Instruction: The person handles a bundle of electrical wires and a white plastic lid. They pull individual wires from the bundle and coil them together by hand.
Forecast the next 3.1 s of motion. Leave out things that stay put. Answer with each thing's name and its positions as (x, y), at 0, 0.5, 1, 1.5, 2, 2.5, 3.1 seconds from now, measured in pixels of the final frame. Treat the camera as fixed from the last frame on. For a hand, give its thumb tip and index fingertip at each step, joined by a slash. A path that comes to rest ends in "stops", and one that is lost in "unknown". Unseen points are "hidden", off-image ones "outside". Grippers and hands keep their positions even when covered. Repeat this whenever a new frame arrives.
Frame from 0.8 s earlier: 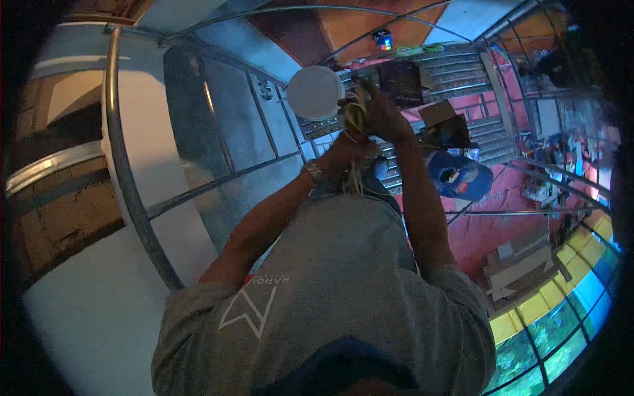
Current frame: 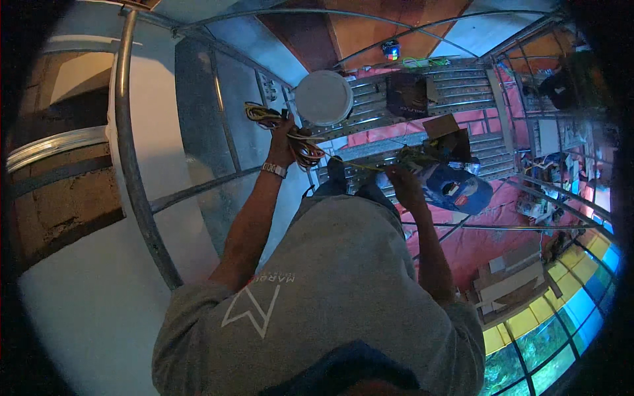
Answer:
bundle of electrical wires: (284, 134) (282, 102) (312, 113) (316, 112) (346, 111) (343, 137) (359, 136)
left hand: (290, 110)/(291, 126) (289, 84)/(291, 91) (329, 104)/(328, 108) (326, 96)/(322, 96) (363, 111)/(360, 109) (353, 123)/(360, 123) (354, 157)/(355, 125)
right hand: (389, 174)/(388, 168) (344, 190)/(337, 185) (395, 117)/(392, 109) (355, 159)/(348, 150) (367, 130)/(367, 126) (355, 152)/(353, 148) (381, 149)/(390, 152)

